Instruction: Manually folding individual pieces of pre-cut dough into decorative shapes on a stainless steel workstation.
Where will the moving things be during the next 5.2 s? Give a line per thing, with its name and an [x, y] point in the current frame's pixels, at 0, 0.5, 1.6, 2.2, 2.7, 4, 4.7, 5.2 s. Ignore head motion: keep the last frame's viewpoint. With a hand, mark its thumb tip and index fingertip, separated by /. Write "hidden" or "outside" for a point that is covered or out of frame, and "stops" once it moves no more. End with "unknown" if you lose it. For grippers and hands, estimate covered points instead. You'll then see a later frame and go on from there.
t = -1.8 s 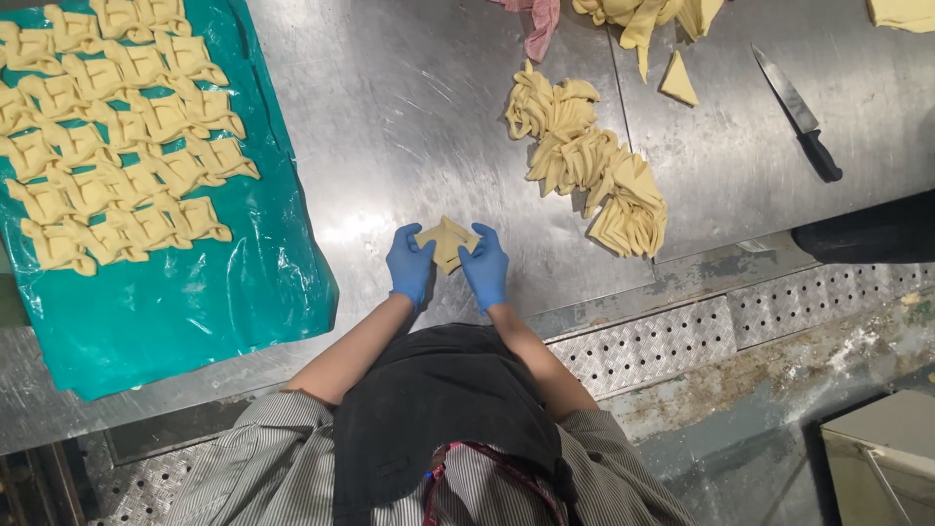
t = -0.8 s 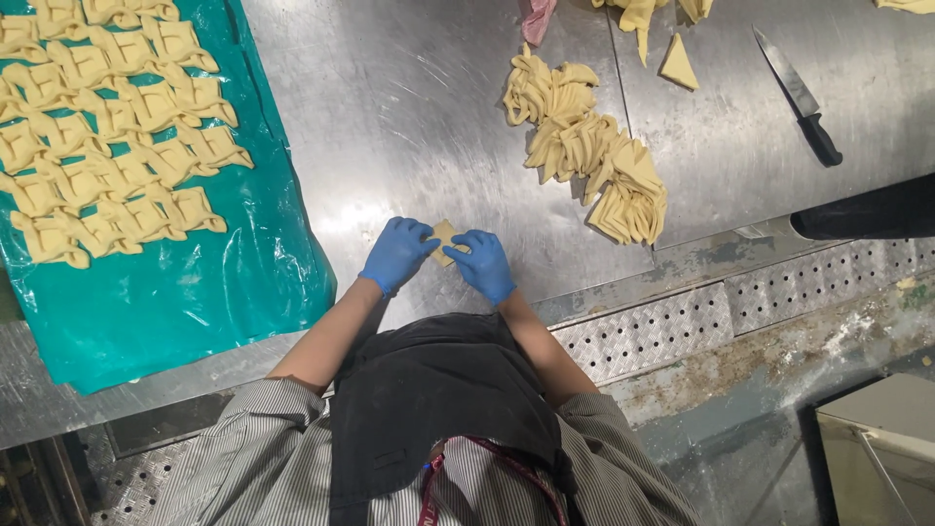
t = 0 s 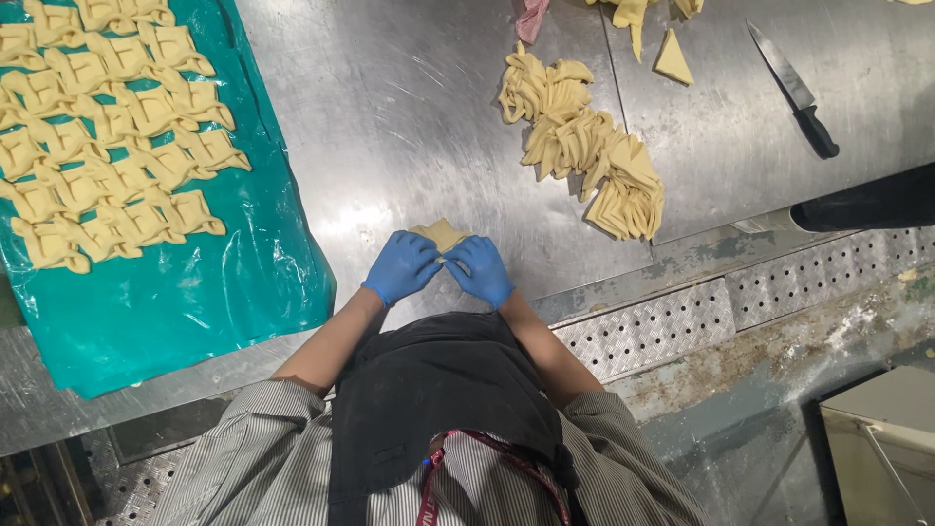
pale yellow dough piece: [441, 237] [443, 241] [452, 247] [240, 201] stops
pale yellow dough piece: hidden hidden hidden hidden hidden hidden [643, 162] [487, 213]
left hand: [440, 268]/[435, 258] [439, 227]/[436, 226] [439, 248]/[446, 235] [231, 208]/[216, 195] [224, 210]/[204, 204] [427, 252]/[421, 239] [429, 251]/[423, 238] [478, 233]/[468, 205]
right hand: [446, 266]/[447, 256] [449, 228]/[451, 220] [474, 232]/[474, 213] [467, 234]/[461, 219] [467, 234]/[462, 220] [610, 169]/[639, 148] [662, 166]/[657, 163] [505, 221]/[500, 215]

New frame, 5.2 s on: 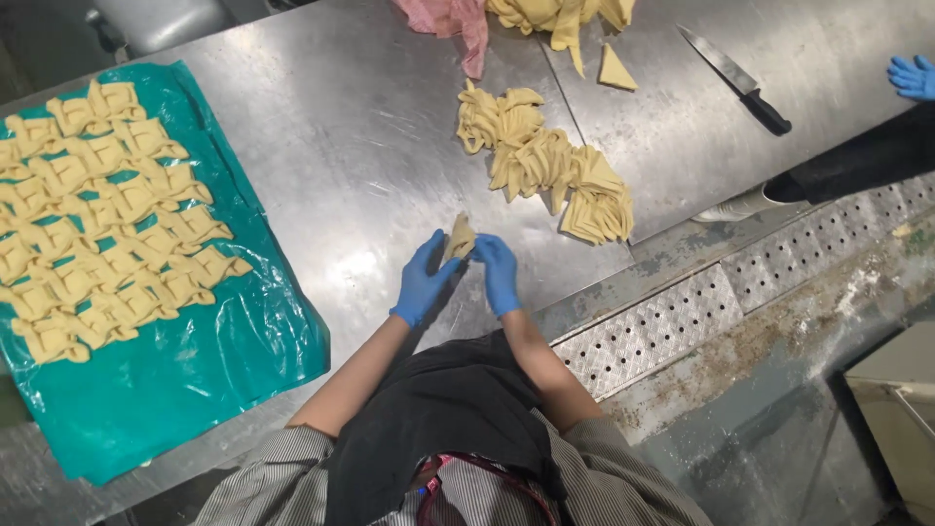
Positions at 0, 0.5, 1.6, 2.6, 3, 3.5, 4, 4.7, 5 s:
pale yellow dough piece: [460, 238] [435, 259] [432, 269] [432, 262] [433, 262] [435, 264] [427, 261] [432, 262] [435, 262]
left hand: [452, 259]/[439, 234] [424, 261]/[416, 251] [414, 280]/[425, 272] [426, 293]/[425, 284] [422, 290]/[429, 283] [433, 267]/[431, 262] [437, 286]/[434, 276] stops
right hand: [480, 243]/[475, 238] [444, 263]/[451, 248] [449, 283]/[434, 275] [447, 288]/[432, 278] [450, 287]/[434, 278] [439, 275]/[438, 265] [438, 260]/[438, 252] [441, 250]/[441, 240] [440, 250]/[440, 242]

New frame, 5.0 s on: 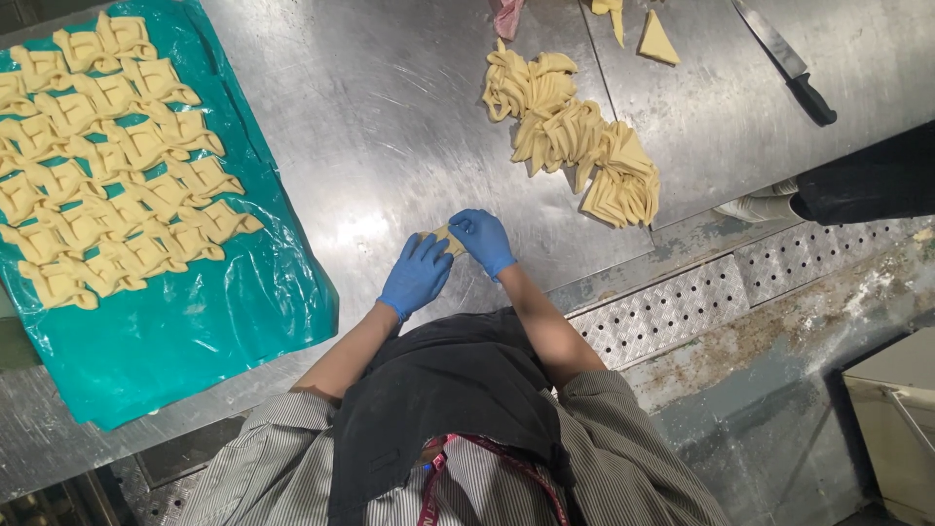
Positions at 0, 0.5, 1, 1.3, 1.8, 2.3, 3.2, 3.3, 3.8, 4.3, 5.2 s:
pale yellow dough piece: [447, 241] [449, 237] [445, 238] [446, 238] [456, 238] [454, 243] [98, 333] [92, 338] [96, 343] [47, 324] hidden
left hand: [447, 271]/[447, 255] [446, 262]/[444, 245] [441, 274]/[450, 255] [445, 271]/[450, 254] [440, 231]/[444, 218] [447, 234]/[444, 221] [112, 338]/[89, 320] [102, 341]/[80, 324] [81, 333]/[90, 326] [69, 336]/[38, 341] [427, 262]/[418, 271]
right hand: [452, 230]/[453, 221] [449, 244]/[445, 219] [449, 235]/[449, 222] [452, 240]/[448, 223] [446, 259]/[448, 223] [470, 237]/[483, 201] [472, 242]/[477, 216] [473, 243]/[475, 217] [480, 245]/[483, 219] [476, 249]/[479, 225] [656, 211]/[674, 207]

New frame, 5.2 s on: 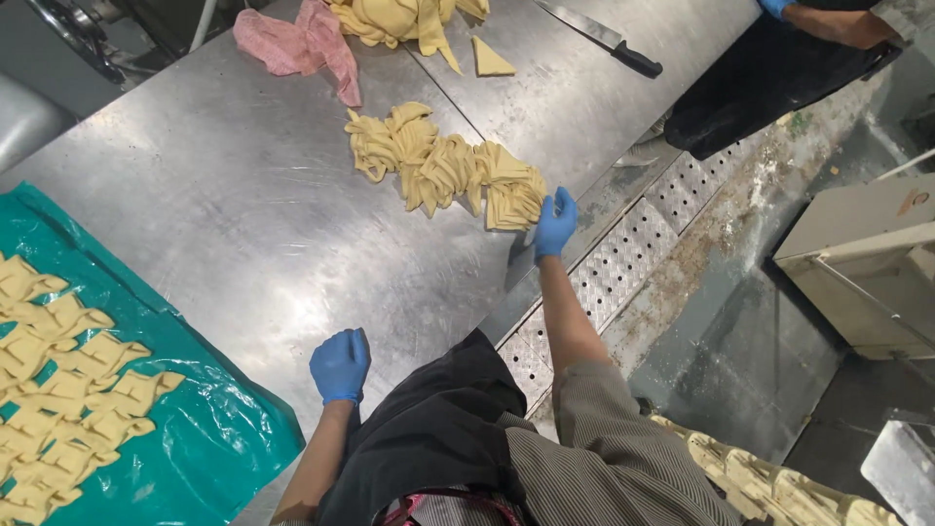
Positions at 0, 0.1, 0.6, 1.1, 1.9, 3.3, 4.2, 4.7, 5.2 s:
pale yellow dough piece: hidden [534, 196] [561, 193] [365, 276] [364, 303] [365, 301] [369, 296] stops
left hand: [360, 329]/[356, 342] [360, 329]/[356, 341] [362, 328]/[357, 339] [375, 282]/[381, 279] [358, 298]/[347, 290] [374, 331]/[372, 316] [366, 301]/[361, 294] [373, 310]/[369, 297] [364, 296]/[358, 294]
right hand: [548, 196]/[561, 186] [534, 192]/[552, 179] [577, 188]/[568, 186] [384, 283]/[381, 276] [377, 293]/[378, 277] [392, 316]/[375, 310] [376, 283]/[374, 276] [373, 279]/[372, 274] [382, 294]/[371, 280]

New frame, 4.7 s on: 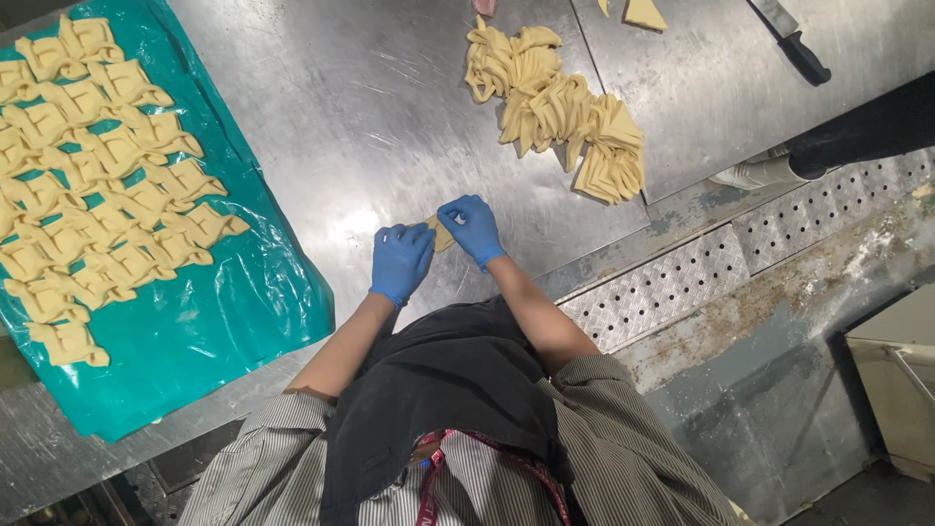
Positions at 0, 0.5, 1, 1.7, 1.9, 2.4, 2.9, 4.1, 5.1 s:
pale yellow dough piece: [440, 232] [442, 232] [445, 236] [444, 240] [445, 245] [449, 258] [265, 286] [116, 325] [116, 325]
left hand: [433, 248]/[434, 234] [429, 231]/[424, 227] [430, 228]/[430, 221] [433, 233]/[429, 222] [438, 233]/[431, 216] [440, 254]/[441, 246] [261, 297]/[257, 284] [267, 299]/[255, 292] [408, 252]/[398, 225]
right hand: [440, 218]/[441, 212] [445, 235]/[439, 218] [437, 245]/[439, 220] [430, 254]/[437, 218] [429, 261]/[443, 213] [471, 236]/[474, 211] [273, 287]/[275, 282] [349, 248]/[352, 235] [577, 147]/[603, 128]

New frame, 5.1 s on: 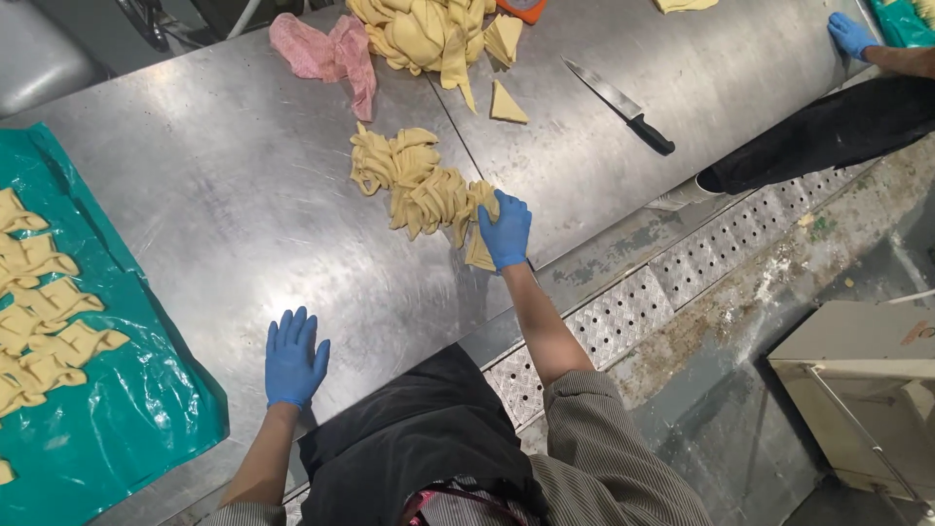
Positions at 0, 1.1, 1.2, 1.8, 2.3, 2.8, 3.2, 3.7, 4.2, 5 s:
pale yellow dough piece: [486, 205] [360, 301] [360, 301] [367, 311] [361, 304] [364, 302] [362, 303] [367, 307] [370, 305] [373, 298]
left hand: [327, 343]/[313, 318] [338, 308]/[334, 301] [345, 308]/[337, 303] [353, 304]/[355, 296] [359, 332]/[359, 319] [361, 331]/[357, 313] [362, 333]/[360, 316] [371, 328]/[365, 317] [363, 307]/[362, 300] [363, 293]/[357, 281]
right hand: [477, 211]/[497, 190] [390, 284]/[383, 285] [380, 293]/[384, 284] [375, 292]/[371, 281] [384, 321]/[368, 318] [380, 331]/[366, 324] [378, 326]/[366, 318] [373, 325]/[373, 316] [366, 295]/[365, 290] [364, 321]/[363, 279]

